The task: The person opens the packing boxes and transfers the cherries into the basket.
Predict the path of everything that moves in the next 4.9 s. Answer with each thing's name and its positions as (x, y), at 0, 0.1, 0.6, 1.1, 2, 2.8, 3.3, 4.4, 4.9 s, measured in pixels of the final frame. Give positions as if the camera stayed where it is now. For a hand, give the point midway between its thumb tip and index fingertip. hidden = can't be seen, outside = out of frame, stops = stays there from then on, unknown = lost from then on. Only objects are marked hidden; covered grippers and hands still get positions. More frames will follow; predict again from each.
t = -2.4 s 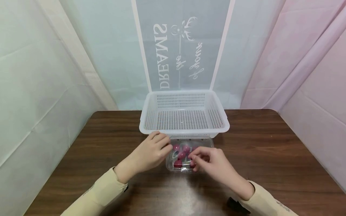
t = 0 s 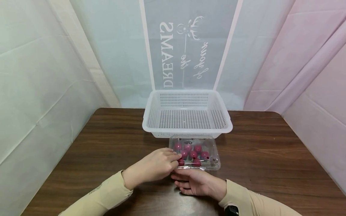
left hand: (175, 167) (176, 167) (178, 167) (178, 167) (181, 168) (213, 171) (221, 168) (226, 169) (226, 169)
right hand: (176, 172) (176, 172) (177, 173) (177, 173) (180, 178) (209, 182) (223, 172) stops

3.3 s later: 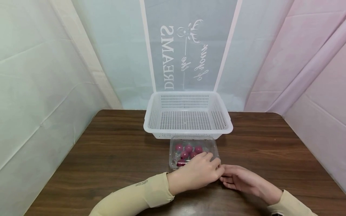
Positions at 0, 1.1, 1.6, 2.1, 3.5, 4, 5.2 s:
left hand: (221, 169) (226, 169) (226, 169) (225, 169) (209, 162) (198, 158) (199, 144)

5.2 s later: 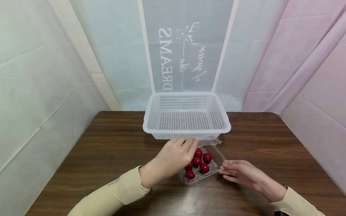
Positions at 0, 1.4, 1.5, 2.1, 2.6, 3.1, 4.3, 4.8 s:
clear plastic clamshell box: (198, 158) (198, 163) (197, 163) (196, 164) (194, 165) (189, 167) (184, 161) (184, 161)
left hand: (198, 143) (182, 141) (180, 141) (167, 146) (156, 158) (147, 166) (143, 163) (146, 165)
right hand: (225, 167) (229, 157) (229, 156) (227, 152) (226, 150) (220, 148) (217, 147) (217, 147)

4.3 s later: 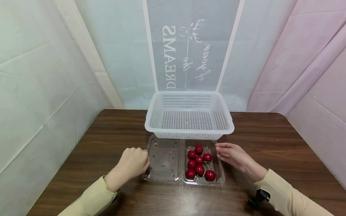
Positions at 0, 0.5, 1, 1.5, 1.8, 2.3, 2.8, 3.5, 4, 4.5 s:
left hand: (145, 162) (148, 164) (150, 164) (156, 157) (170, 156) (184, 158) (186, 160) stops
right hand: (219, 149) (219, 148) (220, 148) (221, 147) (224, 147) (225, 148) (219, 149) (210, 155) (209, 158) (209, 158)

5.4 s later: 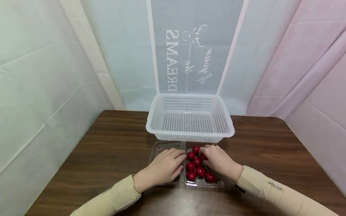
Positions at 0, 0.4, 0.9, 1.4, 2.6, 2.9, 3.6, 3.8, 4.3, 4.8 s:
dark red cherry: (203, 157) (203, 155) (204, 153) (205, 147) (201, 128) (198, 121) (192, 111) (190, 108) (186, 104) (182, 101)
right hand: (205, 159) (205, 159) (205, 156) (206, 150) (203, 130) (200, 123) (192, 113) (190, 111) (187, 105) (183, 102)

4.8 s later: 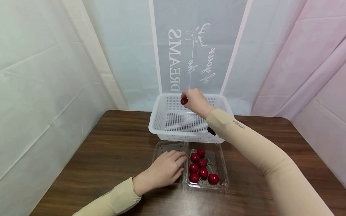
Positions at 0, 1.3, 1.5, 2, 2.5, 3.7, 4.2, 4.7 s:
dark red cherry: (184, 101) (177, 102) (176, 104) (173, 108) (171, 114) (166, 120) (166, 122) (167, 123)
right hand: (186, 102) (180, 104) (178, 106) (175, 109) (173, 116) (169, 123) stops

